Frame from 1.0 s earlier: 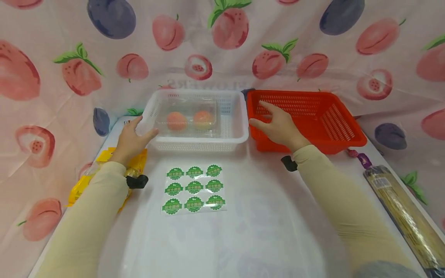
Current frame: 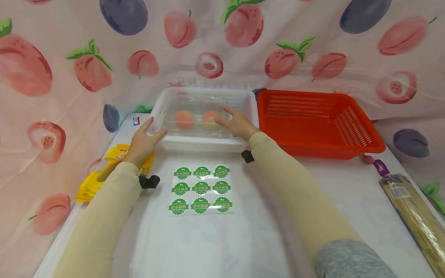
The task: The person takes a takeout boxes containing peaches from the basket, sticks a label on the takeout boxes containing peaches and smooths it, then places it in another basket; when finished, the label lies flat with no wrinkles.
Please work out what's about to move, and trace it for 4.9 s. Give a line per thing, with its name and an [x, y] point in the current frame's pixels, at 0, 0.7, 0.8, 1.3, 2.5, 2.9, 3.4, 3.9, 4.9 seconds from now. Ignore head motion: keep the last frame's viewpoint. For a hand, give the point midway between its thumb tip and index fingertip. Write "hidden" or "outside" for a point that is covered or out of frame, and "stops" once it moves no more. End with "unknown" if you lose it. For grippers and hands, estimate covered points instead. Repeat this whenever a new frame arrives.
clear plastic takeout box of peaches: [196, 114] [199, 115] [204, 112] [223, 105] [299, 161] [315, 186] [313, 183] [308, 180] [313, 180]
right hand: [221, 113] [224, 113] [228, 111] [255, 105] [346, 168] [360, 193] [354, 187] [349, 183] [263, 195]

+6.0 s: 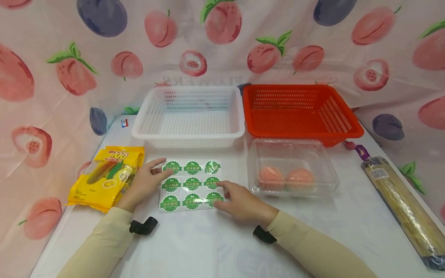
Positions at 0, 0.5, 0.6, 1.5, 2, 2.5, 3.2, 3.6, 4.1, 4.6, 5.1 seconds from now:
white sheet of green labels: [192, 185] [190, 189] [190, 189] [195, 183] [195, 184] [194, 186] [192, 184] [192, 183] [199, 197] stops
round green label sticker: [212, 168] [209, 170] [210, 169] [221, 165] [224, 167] [235, 156] [268, 144] [288, 146] [293, 155] stops
left hand: [172, 164] [180, 174] [179, 174] [180, 169] [184, 170] [182, 170] [181, 170] [180, 168] [188, 176] stops
right hand: [216, 193] [216, 193] [216, 193] [226, 164] [226, 171] [235, 157] [270, 145] [289, 146] [294, 153] [290, 155] [291, 155]

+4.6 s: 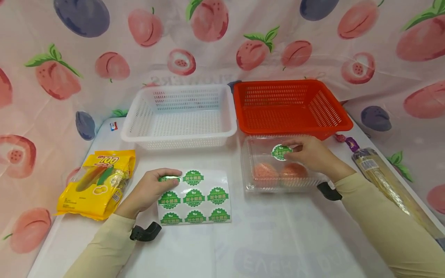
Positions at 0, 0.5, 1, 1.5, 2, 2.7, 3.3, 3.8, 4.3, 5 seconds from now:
left hand: [182, 178] [181, 175] [181, 175] [182, 175] [181, 175] [182, 175] [181, 176] [180, 175] [180, 171] [174, 165]
right hand: [283, 151] [283, 151] [282, 152] [282, 151] [281, 150] [276, 152] [274, 156] [287, 153] [285, 152] [283, 151]

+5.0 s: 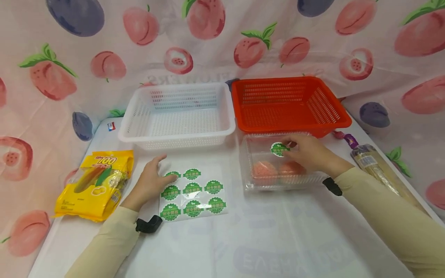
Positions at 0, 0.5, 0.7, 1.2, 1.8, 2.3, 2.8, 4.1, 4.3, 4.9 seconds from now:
clear plastic takeout box of peaches: [282, 161] [282, 161] [282, 161] [282, 161] [287, 166] [300, 147] [303, 104] [288, 96] [285, 101] [283, 105]
round green label sticker: [280, 149] [280, 149] [280, 149] [280, 149] [285, 152] [298, 132] [300, 90] [286, 86] [282, 92] [279, 97]
left hand: [173, 164] [208, 167] [228, 166] [249, 161] [256, 169] [262, 151] [264, 109] [249, 133] [253, 133] [254, 130]
right hand: [281, 149] [315, 146] [315, 150] [318, 158] [324, 163] [345, 146] [345, 102] [321, 86] [317, 91] [313, 97]

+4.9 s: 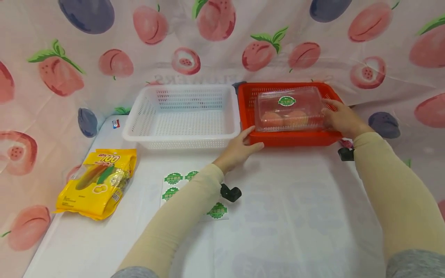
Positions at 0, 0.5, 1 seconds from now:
left hand: [260, 134] [258, 126] [258, 125]
right hand: [321, 103] [317, 106] [314, 110]

